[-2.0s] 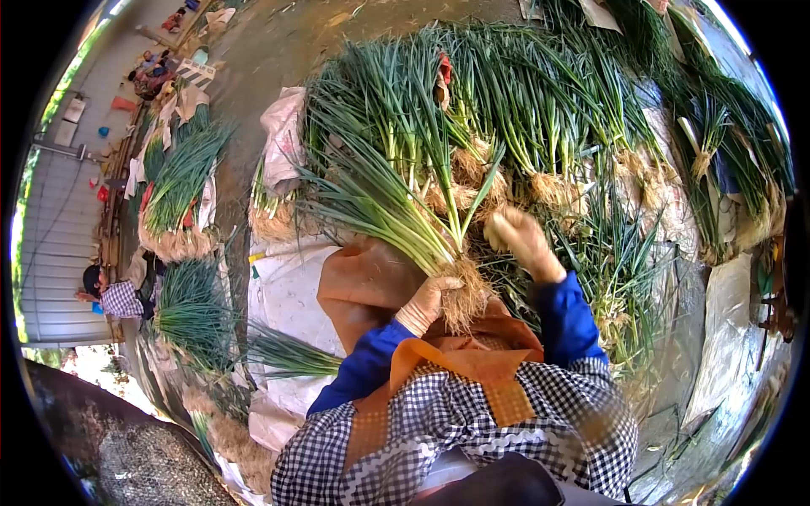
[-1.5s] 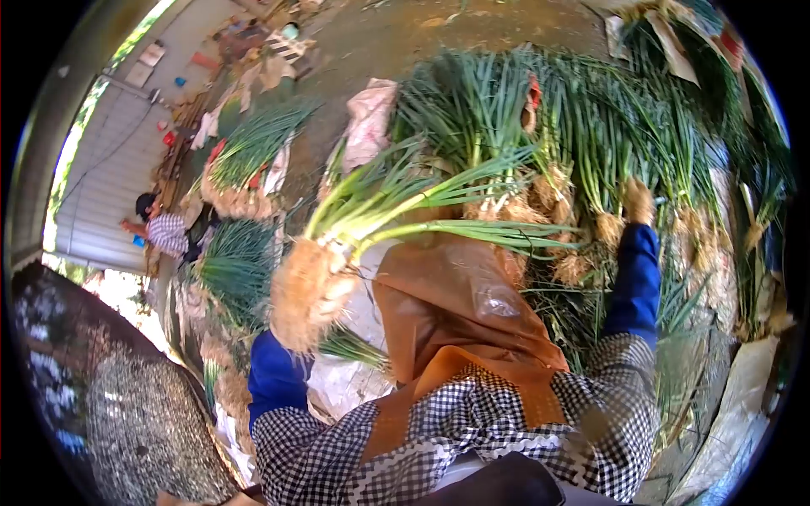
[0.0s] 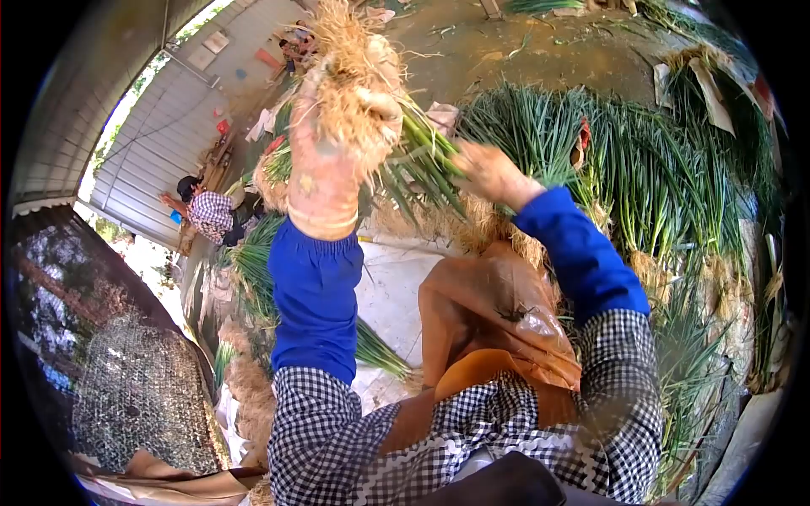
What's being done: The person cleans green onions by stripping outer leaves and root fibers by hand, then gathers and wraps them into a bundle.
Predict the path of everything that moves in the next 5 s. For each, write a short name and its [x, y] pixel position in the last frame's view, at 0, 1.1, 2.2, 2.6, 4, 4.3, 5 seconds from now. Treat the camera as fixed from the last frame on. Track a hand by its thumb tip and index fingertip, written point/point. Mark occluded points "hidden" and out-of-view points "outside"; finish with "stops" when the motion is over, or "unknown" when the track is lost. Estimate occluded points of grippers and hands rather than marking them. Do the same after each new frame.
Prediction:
thick bunch of green onions: [399, 126] [358, 169] [362, 339] [360, 329] stops
small bunch of green onions: hidden hidden hidden hidden [580, 232] [567, 240] [593, 247]
left hand: [315, 65]/[365, 39] [273, 132]/[295, 110] [411, 363]/[417, 360] [417, 288]/[420, 280] [568, 281]/[576, 287] [575, 305]/[579, 311] [586, 314]/[592, 318]
right hand: [472, 185]/[468, 161] [397, 183]/[425, 207] [599, 283]/[605, 280] [566, 190]/[573, 197] [609, 268]/[602, 272] [588, 278]/[581, 280] [600, 277]/[592, 282]

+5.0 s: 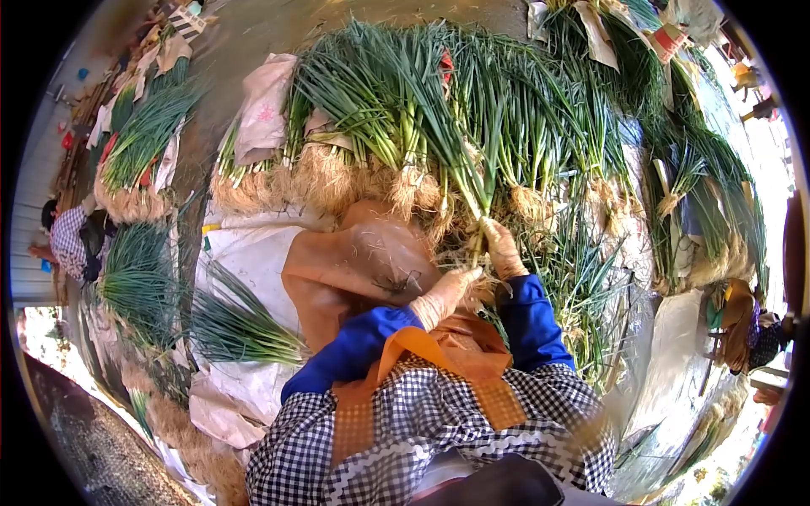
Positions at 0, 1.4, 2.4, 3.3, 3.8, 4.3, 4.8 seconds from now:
small bunch of green onions: [471, 190] [443, 199] [427, 192] [422, 195] [434, 197] [433, 201] [332, 170]
left hand: [478, 262]/[483, 262] [462, 265]/[462, 262] [453, 259]/[452, 251] [453, 259]/[445, 243] [454, 255]/[464, 253] [447, 255]/[458, 253] [278, 236]/[293, 235]
right hand: [485, 220]/[476, 226] [457, 207]/[458, 210] [466, 232]/[473, 246] [447, 237]/[440, 229] [479, 264]/[476, 260] [483, 235]/[483, 225] [582, 234]/[578, 243]

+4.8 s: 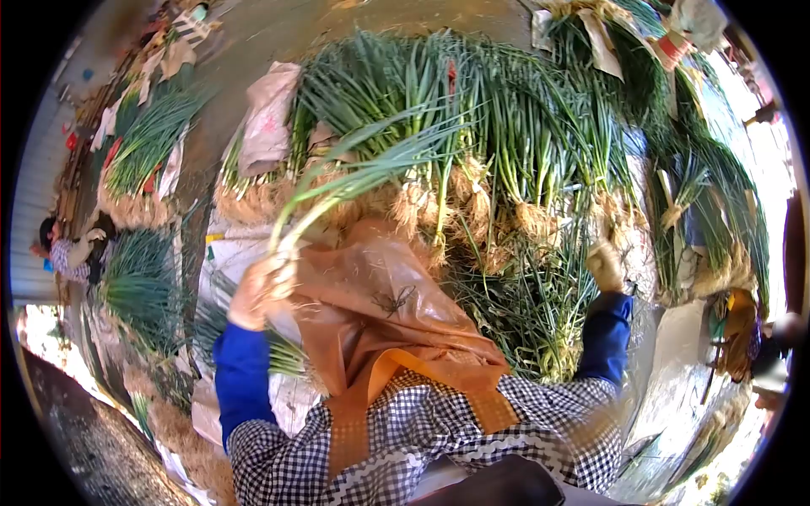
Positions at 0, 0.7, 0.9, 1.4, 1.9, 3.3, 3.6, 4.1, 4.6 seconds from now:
small bunch of green onions: [335, 190] [396, 194] [432, 213] [431, 223] [435, 217] stops
left hand: [282, 257]/[297, 256] [444, 244]/[448, 249] [479, 284]/[482, 280] [474, 284]/[472, 276] [465, 271]/[467, 267] [453, 262]/[460, 263] [459, 265]/[462, 265] [470, 273]/[467, 270] [468, 270]/[466, 273]
right hand: [586, 252]/[581, 260] [506, 233]/[490, 232] [488, 265]/[472, 260] [480, 221]/[491, 219] [493, 336]/[497, 340] [505, 288]/[509, 282] [470, 281]/[472, 280] [483, 221]/[497, 224] [487, 228]/[495, 241]

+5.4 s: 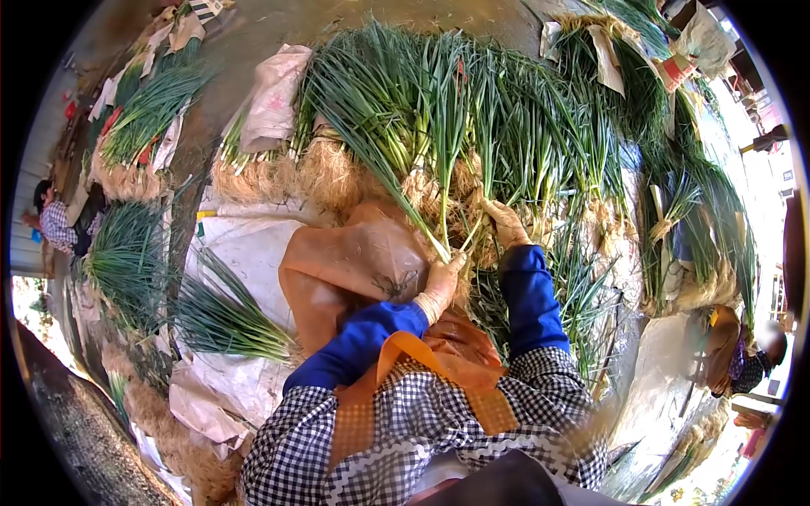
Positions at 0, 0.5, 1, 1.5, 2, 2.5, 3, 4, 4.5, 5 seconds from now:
small bunch of green onions: [439, 200] [439, 203] [447, 206] [425, 177] [353, 94] [413, 215] [420, 209] [418, 210] [417, 206] [356, 149]
left hand: [462, 253]/[461, 260] [460, 251]/[466, 251] [464, 254]/[469, 256] [426, 221]/[440, 220] [351, 159]/[374, 143] [462, 271]/[464, 267] [459, 262]/[464, 257] [457, 266]/[457, 254] [449, 255]/[454, 250] [370, 214]/[383, 187]
right hand: [484, 202]/[478, 207] [481, 234]/[482, 227] [471, 270]/[473, 272] [506, 343]/[506, 344] [440, 210]/[444, 213] [462, 223]/[460, 226] [536, 289]/[533, 298] [489, 270]/[488, 269] [485, 311]/[489, 310] [474, 175]/[484, 175]

